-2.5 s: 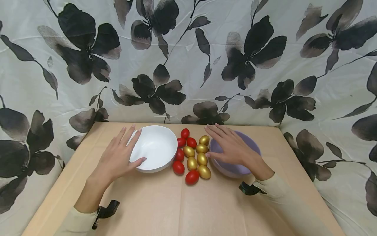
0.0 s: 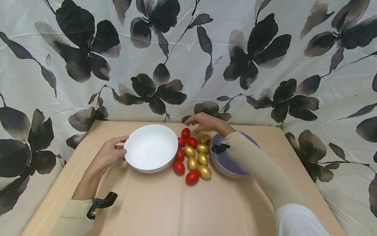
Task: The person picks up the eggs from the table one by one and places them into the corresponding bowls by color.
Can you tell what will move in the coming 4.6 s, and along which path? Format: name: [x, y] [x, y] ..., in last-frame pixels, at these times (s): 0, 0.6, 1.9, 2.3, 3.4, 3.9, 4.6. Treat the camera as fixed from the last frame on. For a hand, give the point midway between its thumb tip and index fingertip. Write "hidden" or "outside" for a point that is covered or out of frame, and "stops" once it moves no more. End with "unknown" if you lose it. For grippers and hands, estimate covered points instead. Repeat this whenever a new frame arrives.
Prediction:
red plastic egg: [186, 133] [186, 133] [185, 135] [185, 135] [187, 130] [184, 128] [180, 128]
right hand: [188, 130] [185, 131] [184, 135] [184, 135] [185, 131] [182, 130] [178, 129]

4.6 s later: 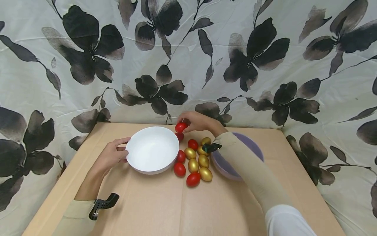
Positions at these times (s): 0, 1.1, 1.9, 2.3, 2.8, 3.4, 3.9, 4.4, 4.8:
red plastic egg: [181, 127] [163, 143] [158, 153] [157, 156] stops
right hand: [179, 129] [161, 146] [156, 155] [155, 158] [155, 152] [158, 144] [164, 137] [169, 132] [173, 131]

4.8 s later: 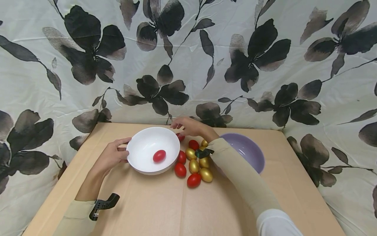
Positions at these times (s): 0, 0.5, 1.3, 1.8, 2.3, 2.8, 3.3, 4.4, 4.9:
red plastic egg: [180, 137] [180, 137] [180, 137] [180, 137] [180, 137] [180, 137] [181, 134] [181, 128] [178, 129]

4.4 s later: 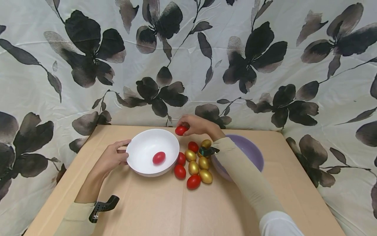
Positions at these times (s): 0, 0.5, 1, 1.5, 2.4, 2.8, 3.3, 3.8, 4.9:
red plastic egg: [181, 130] [178, 131] [175, 134] [171, 140] [165, 153] [163, 156] [163, 158] [163, 160] [150, 164]
right hand: [179, 132] [176, 133] [172, 136] [169, 144] [164, 156] [163, 159] [161, 161] [162, 163] [167, 152]

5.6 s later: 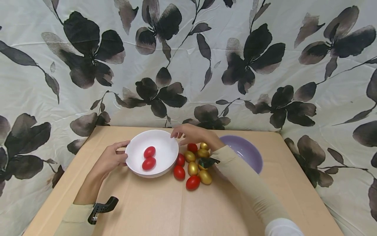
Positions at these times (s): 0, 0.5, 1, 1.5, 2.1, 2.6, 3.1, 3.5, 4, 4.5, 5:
right hand: [174, 143] [181, 143] [185, 144] [187, 146] [187, 147] [189, 148] [189, 149] [189, 149] [188, 148] [188, 148] [187, 144]

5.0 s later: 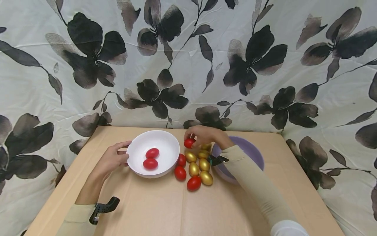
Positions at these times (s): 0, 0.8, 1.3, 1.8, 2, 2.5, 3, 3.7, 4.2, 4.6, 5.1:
red plastic egg: [190, 143] [185, 142] [180, 144] [174, 146] [172, 148] [168, 151] [166, 154] [165, 158] [164, 160] [165, 161] [161, 164]
right hand: [188, 146] [182, 145] [177, 146] [171, 149] [169, 151] [165, 154] [163, 157] [162, 161] stops

